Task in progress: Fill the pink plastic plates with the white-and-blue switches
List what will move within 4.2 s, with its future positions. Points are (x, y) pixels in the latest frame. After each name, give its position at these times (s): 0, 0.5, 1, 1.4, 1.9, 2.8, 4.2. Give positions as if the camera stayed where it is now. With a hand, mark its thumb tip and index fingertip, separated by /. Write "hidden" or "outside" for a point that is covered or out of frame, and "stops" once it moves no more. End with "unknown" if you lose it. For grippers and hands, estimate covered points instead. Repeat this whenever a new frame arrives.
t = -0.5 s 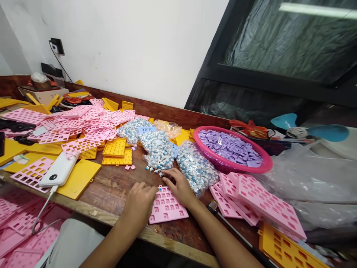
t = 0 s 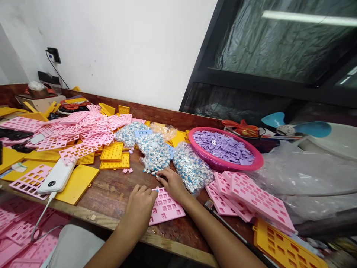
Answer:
left hand: (152, 198)/(156, 199) (150, 174)/(152, 174) (151, 173)/(153, 172) (158, 199)/(160, 197) (152, 194)/(152, 195) (156, 193)/(155, 196) (153, 187)/(155, 186)
right hand: (159, 177)/(157, 175) (166, 184)/(163, 183) (162, 192)/(159, 190) (160, 190)/(160, 188) (160, 183)/(158, 182) (163, 173)/(160, 175) (168, 188)/(166, 188)

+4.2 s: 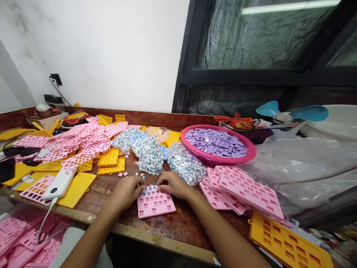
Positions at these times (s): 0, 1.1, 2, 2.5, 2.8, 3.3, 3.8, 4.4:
left hand: (144, 187)/(147, 186) (139, 198)/(143, 200) (136, 201)/(140, 197) (134, 200)/(138, 200) (136, 200)/(140, 201) (135, 180)/(138, 177) (140, 176)/(142, 176) (139, 201)/(144, 198)
right hand: (159, 188)/(157, 188) (157, 175)/(157, 174) (160, 196)/(162, 191) (159, 192)/(160, 189) (159, 192)/(161, 191) (152, 175)/(155, 173) (157, 176)/(154, 173) (149, 195)/(146, 194)

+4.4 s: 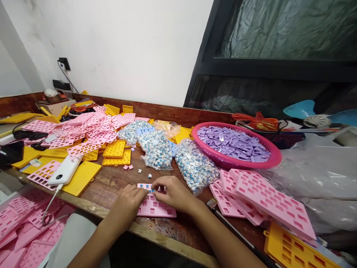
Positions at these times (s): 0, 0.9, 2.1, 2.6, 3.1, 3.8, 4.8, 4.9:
pink plastic plate with square holes: (156, 201) (157, 198) (159, 197) (159, 197) (159, 194) (152, 191) stops
left hand: (144, 198)/(149, 195) (147, 194)/(147, 197) (136, 178)/(139, 182) (141, 187)/(145, 189) (148, 193)/(155, 196) (139, 194)/(145, 197) (141, 192)/(144, 192) (142, 193)/(144, 193)
right hand: (155, 193)/(151, 191) (155, 190)/(153, 190) (159, 178)/(154, 177) (163, 178)/(162, 176) (163, 188)/(160, 188) (155, 182)/(153, 184) stops

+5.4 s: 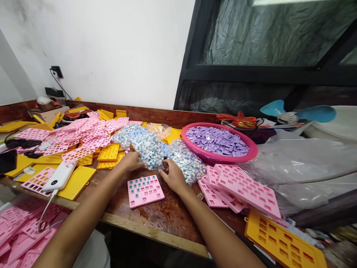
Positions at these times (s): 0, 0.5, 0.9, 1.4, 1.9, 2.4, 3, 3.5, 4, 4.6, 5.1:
left hand: (145, 166)/(140, 160) (143, 163)/(145, 162) (144, 164)/(142, 162) (136, 168)/(138, 164) (139, 169)/(139, 169) (142, 189)/(145, 191) (140, 189)/(143, 190) (143, 188)/(142, 192) (130, 176)/(135, 179) (128, 175)/(131, 175) (144, 188)/(152, 190)
right hand: (161, 169)/(162, 162) (163, 168)/(158, 167) (160, 168)/(159, 161) (159, 172)/(151, 170) (157, 171)/(153, 170) (152, 181)/(150, 181) (152, 181)/(149, 182) (151, 182)/(149, 182) (166, 174)/(164, 171) (156, 181)/(152, 181) (155, 183)/(152, 183)

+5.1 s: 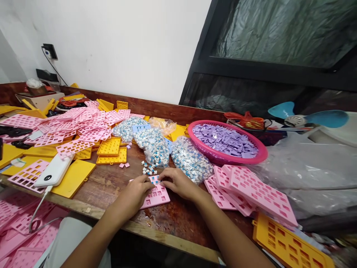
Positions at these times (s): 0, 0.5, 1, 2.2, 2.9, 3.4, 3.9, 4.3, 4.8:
left hand: (150, 188)/(158, 191) (151, 190)/(156, 191) (150, 187)/(156, 188) (135, 179)/(144, 176) (141, 185)/(151, 182) (143, 190)/(152, 186) (148, 194)/(149, 198) (148, 194)/(148, 197) (145, 195)/(146, 198)
right hand: (162, 182)/(158, 183) (163, 182)/(158, 180) (162, 185)/(159, 183) (156, 186)/(154, 184) (154, 194)/(152, 193) (154, 191)/(152, 191) (154, 190)/(153, 191) (155, 181)/(154, 182) (157, 174)/(153, 172)

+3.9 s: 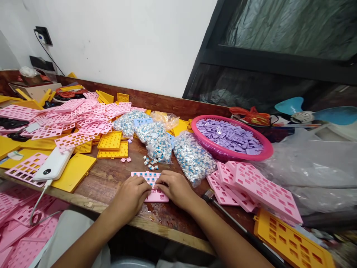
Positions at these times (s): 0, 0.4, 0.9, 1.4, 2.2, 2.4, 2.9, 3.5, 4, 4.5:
left hand: (151, 190)/(152, 193) (150, 190)/(151, 192) (148, 190)/(148, 193) (149, 167)/(154, 170) (138, 193)/(146, 187) (129, 197)/(139, 192) (132, 198)/(137, 195) (128, 198)/(136, 199) (130, 203)/(135, 205) (130, 203)/(134, 206)
right hand: (156, 185)/(156, 187) (158, 176)/(157, 177) (159, 169)/(155, 167) (165, 177)/(164, 177) (162, 183)/(160, 184) (159, 181)/(158, 182) (157, 183)/(158, 183) (158, 187)/(159, 186) stops

